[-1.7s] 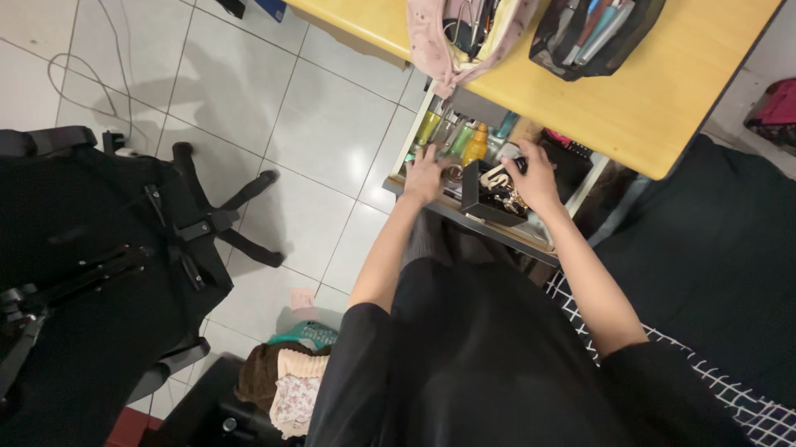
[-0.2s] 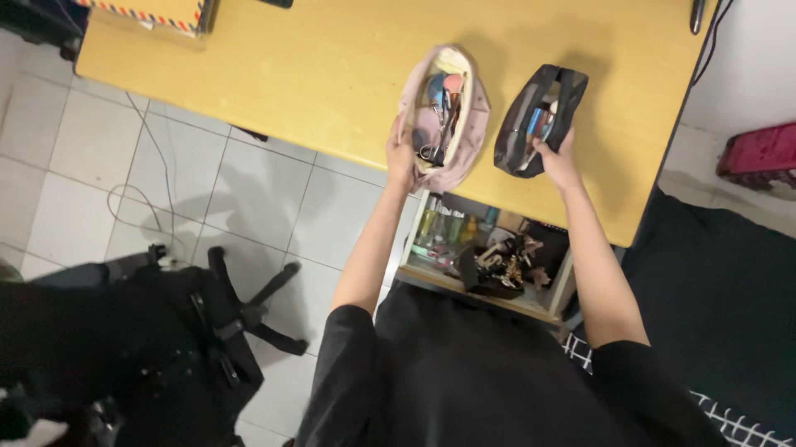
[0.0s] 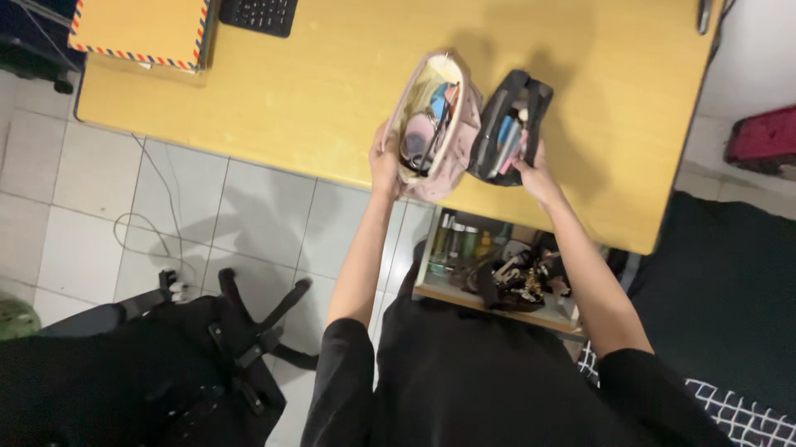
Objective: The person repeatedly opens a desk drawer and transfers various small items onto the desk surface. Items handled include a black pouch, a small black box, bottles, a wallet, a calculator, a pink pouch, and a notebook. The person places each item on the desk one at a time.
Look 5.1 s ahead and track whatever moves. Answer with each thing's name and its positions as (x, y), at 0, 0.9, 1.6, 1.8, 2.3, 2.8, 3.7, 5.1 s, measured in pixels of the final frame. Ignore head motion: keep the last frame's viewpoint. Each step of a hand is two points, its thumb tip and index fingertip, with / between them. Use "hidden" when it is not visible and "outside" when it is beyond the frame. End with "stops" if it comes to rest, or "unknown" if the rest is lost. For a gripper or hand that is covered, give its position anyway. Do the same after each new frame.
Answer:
pink fabric pouch: (432, 127) (356, 91) (349, 113) stops
black mesh pouch: (511, 128) (415, 111) stops
small black box of hair clips: (510, 281) (510, 281) (515, 284) (523, 285) (548, 293) (531, 280) (515, 260) (514, 146)
left hand: (393, 133)/(397, 118) (331, 113)/(298, 99) (460, 247)/(449, 230) (460, 249)/(450, 234) (483, 283)/(479, 266) (523, 292)/(518, 269) (493, 278)/(495, 249) (489, 152)/(474, 121)
right hand: (514, 159)/(529, 130) (449, 154)/(458, 133) (489, 281)/(488, 269) (495, 279)/(496, 265) (521, 304)/(523, 294) (561, 284)/(571, 270) (577, 282)/(577, 267) (549, 170)/(565, 142)

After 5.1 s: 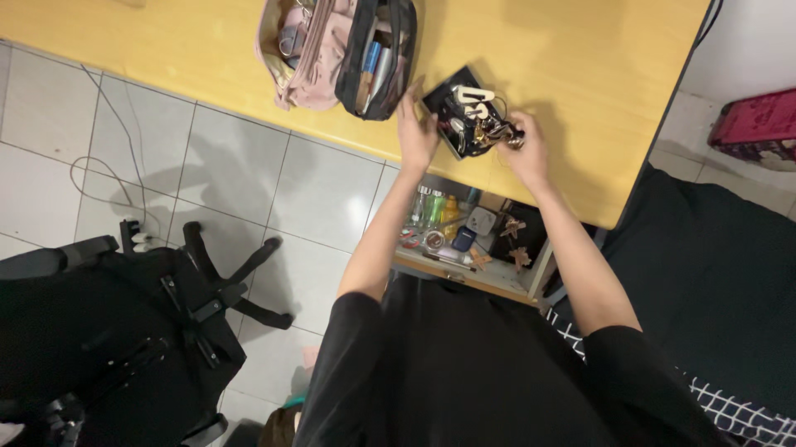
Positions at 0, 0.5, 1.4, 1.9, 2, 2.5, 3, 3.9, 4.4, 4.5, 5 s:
small black box of hair clips: (465, 114) (455, 114) (457, 106) (461, 111) (461, 111) (454, 111) (449, 101) (444, 125) stops
dusty pink cross hair clip: (512, 227) (512, 227) (512, 227) (512, 227) (512, 227) (512, 227) (512, 227) (512, 227) (512, 243) (524, 246) (499, 184)
left hand: (433, 116)/(417, 81) (436, 146)/(430, 116) (451, 113)/(448, 108) (462, 149)/(455, 124) (451, 151)/(455, 128) (436, 130)/(442, 104) (425, 147)/(439, 117) (455, 232)/(466, 221) (456, 266)/(467, 255) (452, 261)/(462, 252) (482, 201)/(481, 190)
right hand: (498, 143)/(515, 114) (460, 128)/(468, 103) (520, 141)/(523, 136) (489, 112)/(492, 94) (498, 111)/(498, 105) (467, 92)/(469, 77) (472, 104)/(467, 98) (525, 246)/(530, 233) (512, 247)/(522, 238) (524, 252)/(532, 242) (512, 193)/(510, 181)

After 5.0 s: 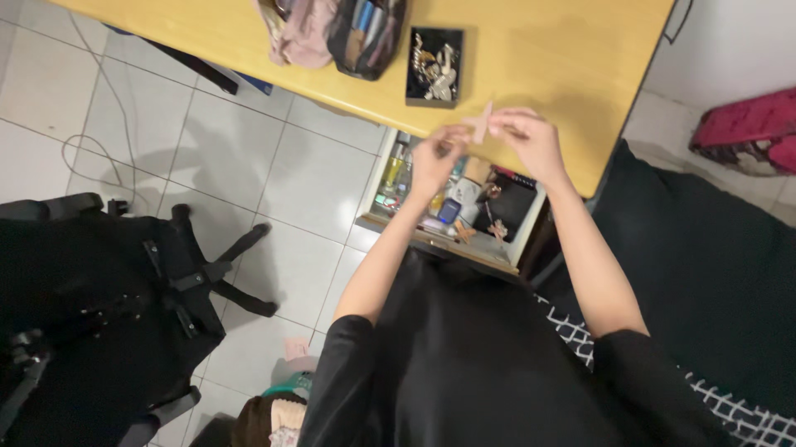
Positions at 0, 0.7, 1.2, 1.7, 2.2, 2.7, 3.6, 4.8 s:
small black box of hair clips: (435, 67) (425, 47) (416, 47) stops
dusty pink cross hair clip: (481, 123) (410, 40) stops
dusty pink cross hair clip: (498, 230) (498, 230) (498, 230) (500, 228) (509, 189) (434, 9) (423, 18) (423, 18)
left hand: (466, 140)/(465, 133) (396, 81)/(397, 75) (421, 137)/(428, 107) (452, 200)/(445, 171) (442, 188)/(447, 174) (412, 91)/(413, 65) (424, 186)/(425, 165) (501, 194)/(506, 172)
right hand: (494, 132)/(492, 121) (442, 68)/(441, 48) (501, 110)/(502, 95) (498, 232)/(506, 215) (522, 191)/(518, 184) (439, 23)/(434, 11) (521, 186)/(518, 179) (520, 188)/(520, 182)

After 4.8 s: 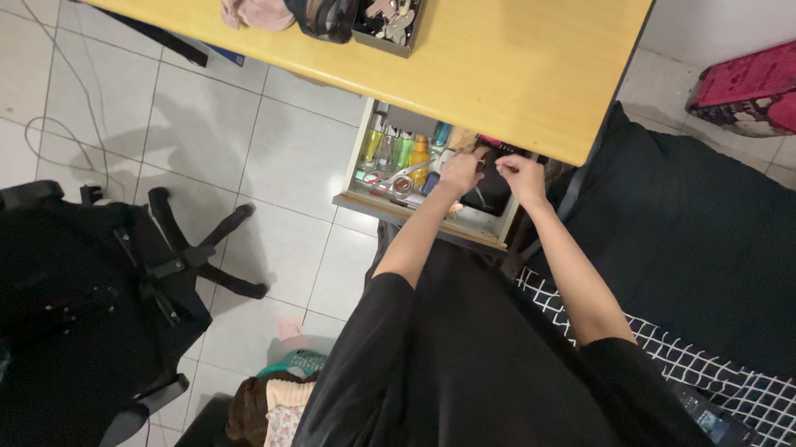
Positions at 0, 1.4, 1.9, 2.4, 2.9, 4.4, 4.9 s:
dark red and gold hair clip: (478, 159) (377, 105) (336, 57) outside outside stops
thin metal hair pin: (480, 195) (430, 60) (396, 0) hidden hidden hidden hidden
left hand: (479, 174)/(484, 151) (367, 105)/(361, 90) (329, 53)/(323, 41) (352, 1)/outside outside outside outside
right hand: (499, 168)/(499, 161) (435, 67)/(430, 55) (396, 9)/(398, 5) outside outside outside outside

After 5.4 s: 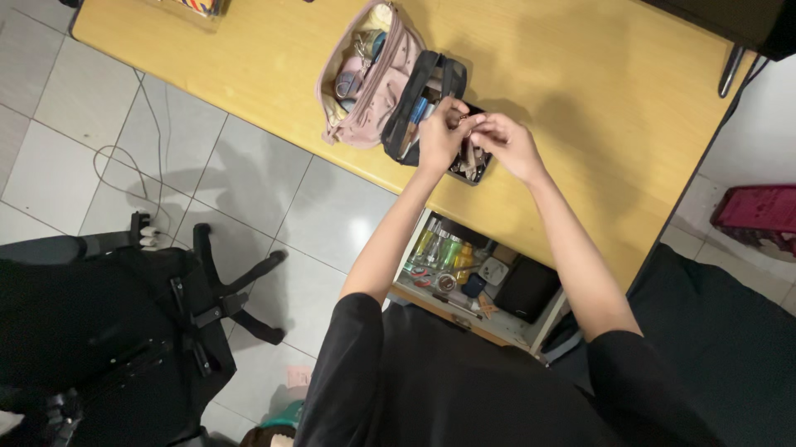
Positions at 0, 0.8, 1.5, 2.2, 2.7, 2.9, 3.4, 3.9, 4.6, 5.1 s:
orange cross hair clip: (486, 305) (486, 305) (486, 305) (486, 305) (486, 305) (486, 305) (486, 305) (486, 294) (506, 287) (510, 235)
dark red and gold hair clip: (470, 147) (485, 138) (485, 138) hidden hidden hidden hidden hidden hidden hidden
left hand: (480, 116)/(464, 110) (472, 161)/(482, 130) (468, 176)/(478, 147) (477, 245)/(490, 224) (477, 292)/(486, 281) (467, 296)/(473, 287) (469, 298)/(476, 286) (463, 296)/(468, 286) (466, 289)/(473, 280) (509, 257)/(505, 235)
right hand: (478, 135)/(478, 118) (499, 128)/(499, 122) (500, 136)/(503, 129) (572, 237)/(571, 228) (526, 309)/(522, 301) (530, 306)/(528, 300) (530, 298)/(527, 294) (486, 303)/(493, 292) (503, 298)/(506, 296) (514, 260)/(513, 248)

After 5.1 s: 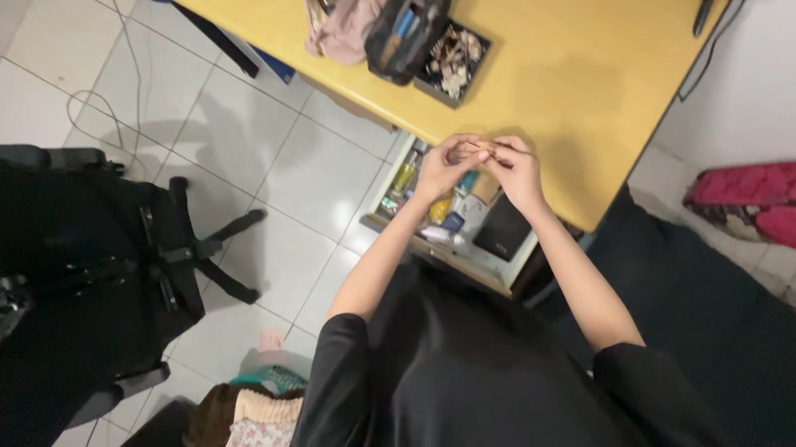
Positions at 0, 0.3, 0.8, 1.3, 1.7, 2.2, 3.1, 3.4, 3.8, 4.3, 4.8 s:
orange cross hair clip: (484, 148) (465, 93) (447, 43) (454, 51) stops
thin makeup brush: (443, 245) (443, 245) (443, 245) (443, 245) (443, 245) (443, 245) (445, 243) (459, 205) (470, 198) (456, 177) (410, 72)
left hand: (481, 157)/(478, 140) (458, 104)/(455, 77) (429, 70)/(439, 41) (446, 70)/(452, 42) (428, 139)/(433, 113) (428, 213)/(433, 193) (419, 218)/(428, 201) (456, 208)/(453, 195) (455, 193)/(454, 180) (442, 163)/(445, 148) (408, 98)/(410, 87)
right hand: (485, 156)/(484, 144) (471, 98)/(471, 77) (460, 40)/(454, 30) (467, 44)/(468, 32) (509, 133)/(508, 123) (475, 243)/(475, 234) (454, 246)/(453, 243) (467, 218)/(462, 217) (485, 209)/(483, 203) (467, 196)/(463, 197) (408, 103)/(407, 95)

